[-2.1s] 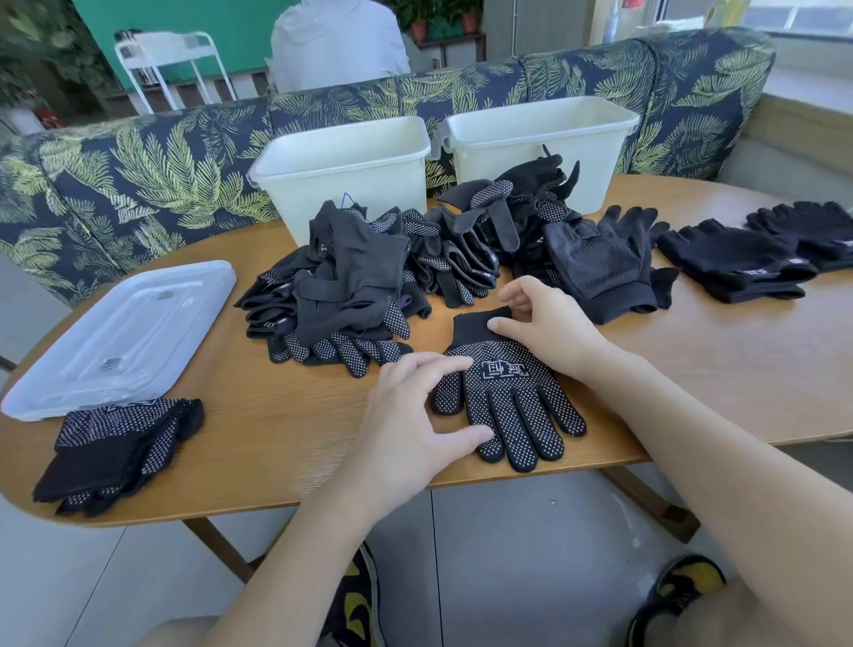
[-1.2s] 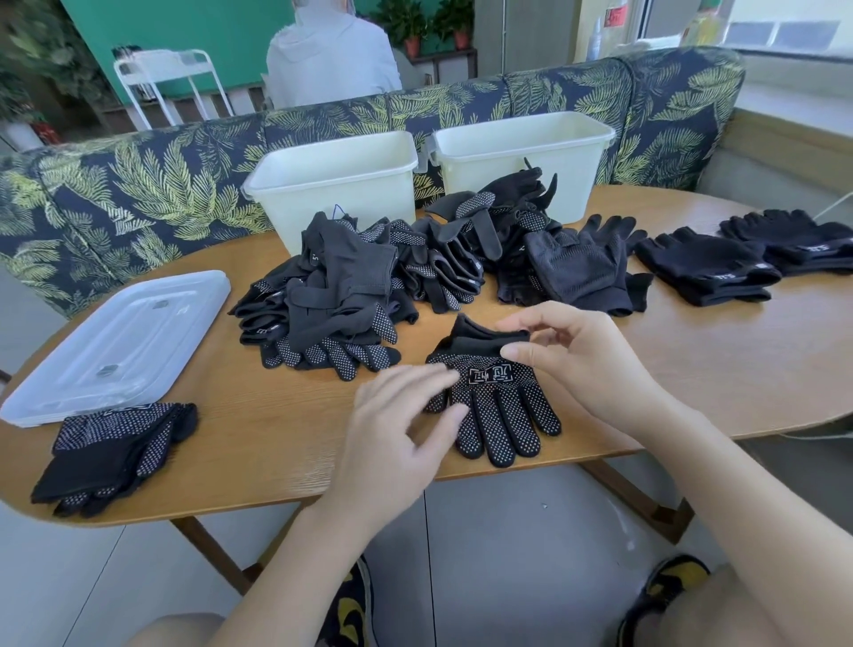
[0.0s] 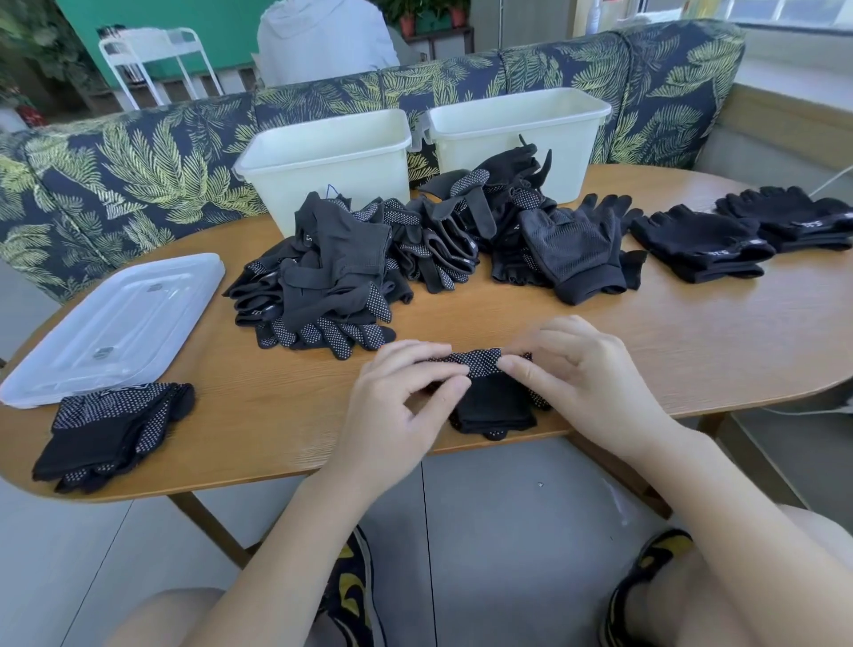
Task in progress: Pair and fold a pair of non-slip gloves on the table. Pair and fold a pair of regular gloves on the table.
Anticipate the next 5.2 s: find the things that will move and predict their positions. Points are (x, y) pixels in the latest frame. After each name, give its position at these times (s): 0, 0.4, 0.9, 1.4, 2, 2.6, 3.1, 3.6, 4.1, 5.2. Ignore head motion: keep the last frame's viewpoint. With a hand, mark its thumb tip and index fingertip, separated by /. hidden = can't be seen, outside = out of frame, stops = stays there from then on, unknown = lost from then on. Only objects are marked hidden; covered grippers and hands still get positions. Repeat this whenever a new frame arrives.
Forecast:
pair of black dotted non-slip gloves: (490, 391) (484, 388) (478, 388) (344, 412) (258, 408) (231, 406) (222, 413) stops
left hand: (463, 375)/(466, 367) (468, 389)/(451, 325) (449, 378)/(442, 322) (311, 395)/(302, 341) (222, 410)/(181, 365) (213, 441)/(203, 409) (142, 442)/(141, 413) (134, 441)/(143, 419) (158, 443)/(166, 421) (342, 359)/(326, 322)
right hand: (505, 361)/(505, 358) (496, 379)/(503, 350) (490, 382)/(496, 349) (352, 410)/(360, 378) (269, 399)/(274, 372) (242, 398)/(256, 366) (221, 413)/(228, 371) (213, 419)/(227, 378) (267, 390)/(274, 369) (403, 354)/(396, 345)

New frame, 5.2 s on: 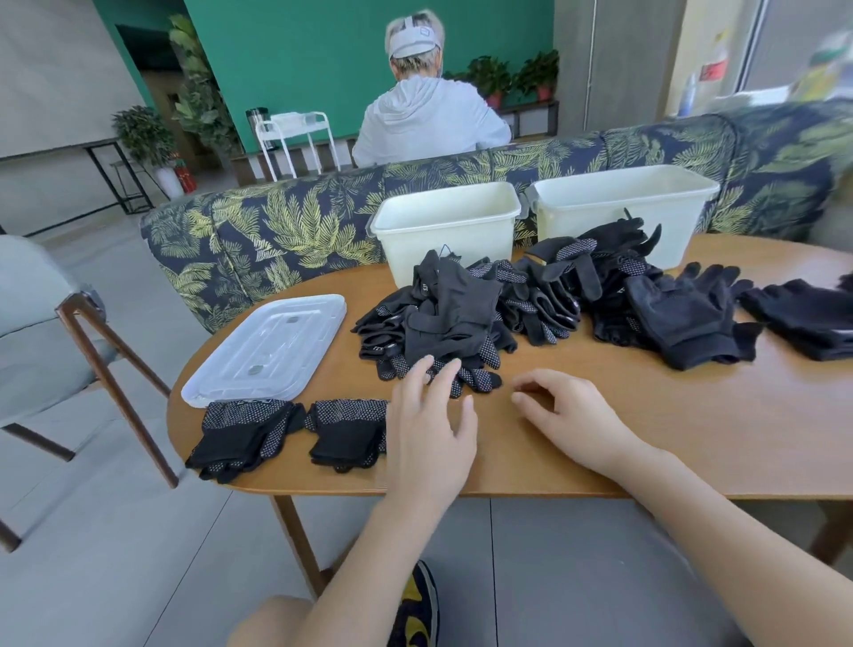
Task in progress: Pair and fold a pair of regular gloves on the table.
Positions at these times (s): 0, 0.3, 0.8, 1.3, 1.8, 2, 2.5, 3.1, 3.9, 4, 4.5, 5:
black non-slip glove: (461, 302) (461, 302) (461, 302) (466, 297) (509, 288) (545, 326) (583, 388) (582, 404) (584, 403) (584, 403) (585, 394) (579, 404)
left hand: (466, 397)/(455, 362) (506, 351)/(498, 323) (504, 345)/(498, 347) (485, 338)/(486, 330) (502, 315)/(498, 300) (545, 347)/(538, 322) (574, 414)/(589, 383) (567, 405)/(564, 387) (541, 363)/(549, 355) (544, 367)/(548, 356) (634, 452)/(618, 414) (583, 460)/(586, 466)
right hand: (517, 399)/(509, 390) (546, 371)/(540, 368) (499, 311)/(505, 305) (494, 297)/(498, 294) (535, 302)/(541, 308) (567, 371)/(583, 376) (613, 372)/(617, 366) (598, 401)/(600, 400) (589, 275)/(601, 276) (592, 279)/(593, 285) (589, 286)/(590, 291) (574, 361)/(568, 359)

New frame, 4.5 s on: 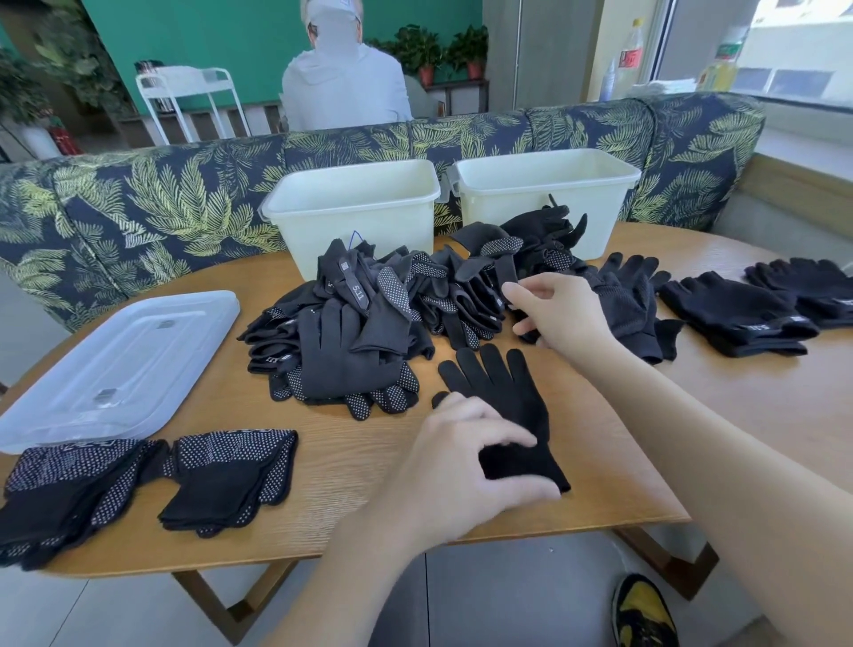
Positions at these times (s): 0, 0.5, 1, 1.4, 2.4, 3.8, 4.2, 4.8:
black non-slip glove: (504, 414) (499, 423) (467, 406) (485, 406) (533, 398) (513, 439) stops
black non-slip glove: (490, 248) (490, 248) (490, 248) (490, 248) (490, 248) (490, 248) (492, 248) (489, 282)
left hand: (556, 489)/(539, 439) (502, 496)/(505, 504) (433, 440)/(431, 440) (459, 447)/(445, 430) (489, 385)/(481, 355) (481, 354)/(500, 321) (473, 349)/(482, 325) (489, 327)/(475, 289)
right hand: (510, 283)/(511, 288) (494, 372)/(488, 369) (490, 416)/(481, 390) (524, 435)/(514, 409) (546, 354)/(544, 328) (534, 333)/(541, 339) (511, 269)/(510, 283) (504, 324)/(502, 334)

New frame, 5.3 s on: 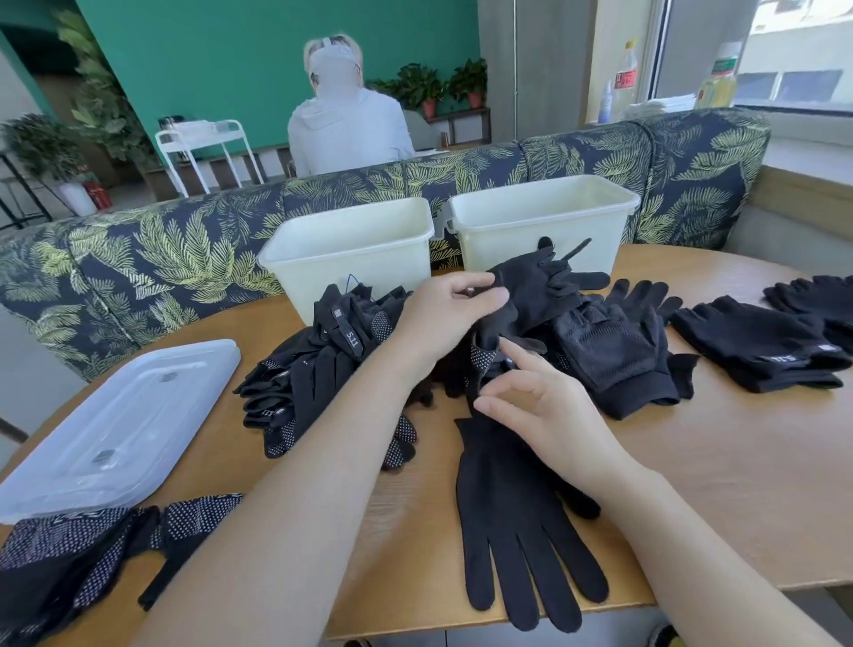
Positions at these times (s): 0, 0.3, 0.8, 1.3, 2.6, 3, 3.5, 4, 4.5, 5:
black non-slip glove: (486, 334) (466, 305) (434, 261) (398, 256) (560, 549) (540, 526) (524, 500) (520, 502) (518, 502) (514, 486)
left hand: (509, 294)/(499, 280) (461, 273)/(469, 247) (421, 221)/(433, 195) (367, 232)/(371, 205) (504, 436)/(520, 415) (485, 433)/(495, 412) (484, 435)/(486, 405) (480, 450)/(474, 398) (475, 438)/(451, 386) (469, 412)/(466, 387)
right hand: (480, 406)/(478, 407) (482, 382)/(475, 362) (481, 256)/(489, 232) (499, 280)/(478, 302) (552, 414)/(523, 419) (561, 480)/(532, 479) (530, 430)/(568, 463) (499, 423)/(510, 401) (495, 426)/(507, 415) (499, 405)/(514, 385)

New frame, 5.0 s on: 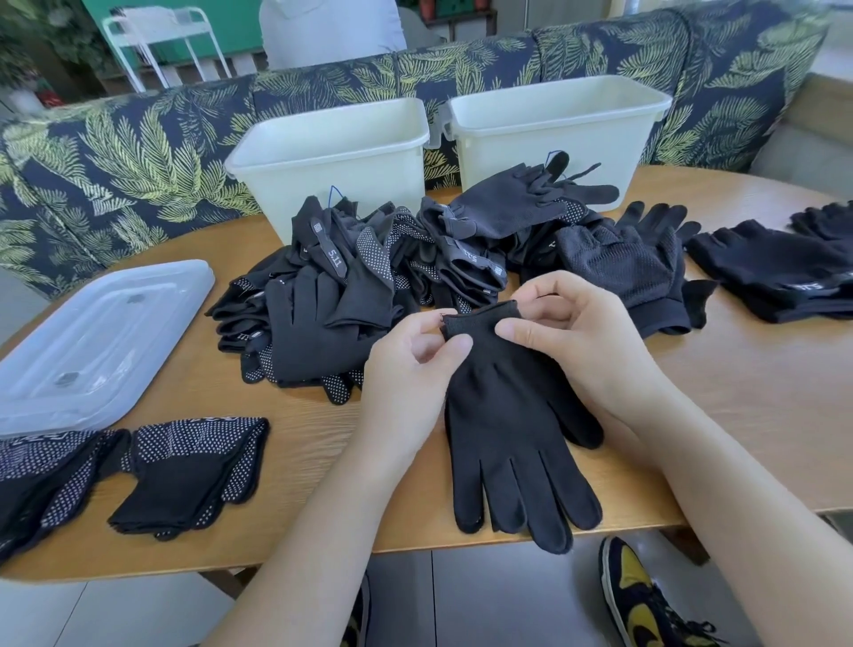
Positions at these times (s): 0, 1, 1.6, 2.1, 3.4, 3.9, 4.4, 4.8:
black non-slip glove: (514, 420) (516, 421) (505, 385) (571, 404) (548, 462) (554, 472) (530, 456) (535, 466)
black non-slip glove: (509, 414) (512, 415) (502, 380) (566, 399) (549, 459) (554, 473) (531, 456) (536, 467)
left hand: (464, 336)/(461, 309) (450, 330)/(470, 317) (475, 292)/(474, 273) (526, 245)/(509, 212) (508, 457)/(526, 435) (522, 450)/(524, 449) (507, 446)/(501, 433) (503, 446)/(522, 441)
right hand: (499, 328)/(515, 307) (517, 334)/(514, 334) (520, 342)/(533, 337) (582, 346)/(552, 297) (587, 463)/(563, 437) (636, 370)/(625, 396) (517, 427)/(520, 400) (525, 432)/(536, 410)

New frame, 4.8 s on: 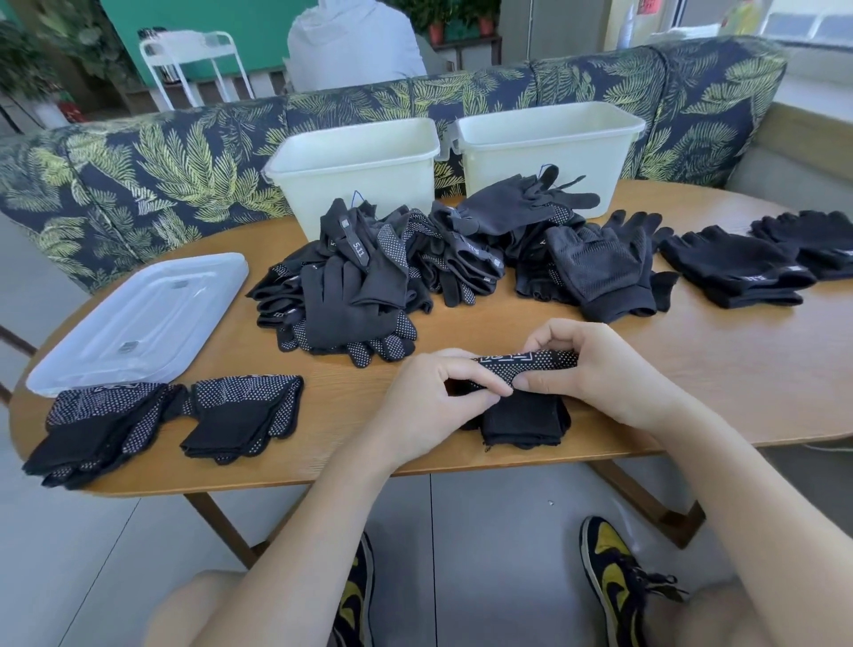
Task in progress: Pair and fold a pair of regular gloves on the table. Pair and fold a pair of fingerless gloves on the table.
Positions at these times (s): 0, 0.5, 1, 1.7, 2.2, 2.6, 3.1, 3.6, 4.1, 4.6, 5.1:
black non-slip glove: (520, 396) (458, 388) (278, 367) (136, 387) (155, 401) (151, 405) (150, 404) (112, 417) stops
black non-slip glove: (520, 396) (458, 388) (278, 367) (136, 387) (155, 401) (151, 405) (150, 404) (112, 417) stops
left hand: (496, 393)/(511, 387) (418, 380)/(438, 369) (214, 386)/(199, 351) (27, 404)/(18, 373) (59, 417)/(74, 395) (47, 412)/(60, 400) (111, 401)/(109, 384) (216, 350)/(231, 335) (477, 327)/(480, 309) (516, 340)/(516, 318) (515, 339)/(508, 308)
right hand: (514, 381)/(523, 365) (468, 378)/(470, 357) (258, 349)/(268, 328) (81, 384)/(99, 369) (114, 375)/(154, 373) (131, 372)/(157, 382) (172, 350)/(202, 373) (381, 327)/(389, 351) (555, 302)/(572, 292) (587, 310)/(592, 309) (578, 318)/(576, 325)

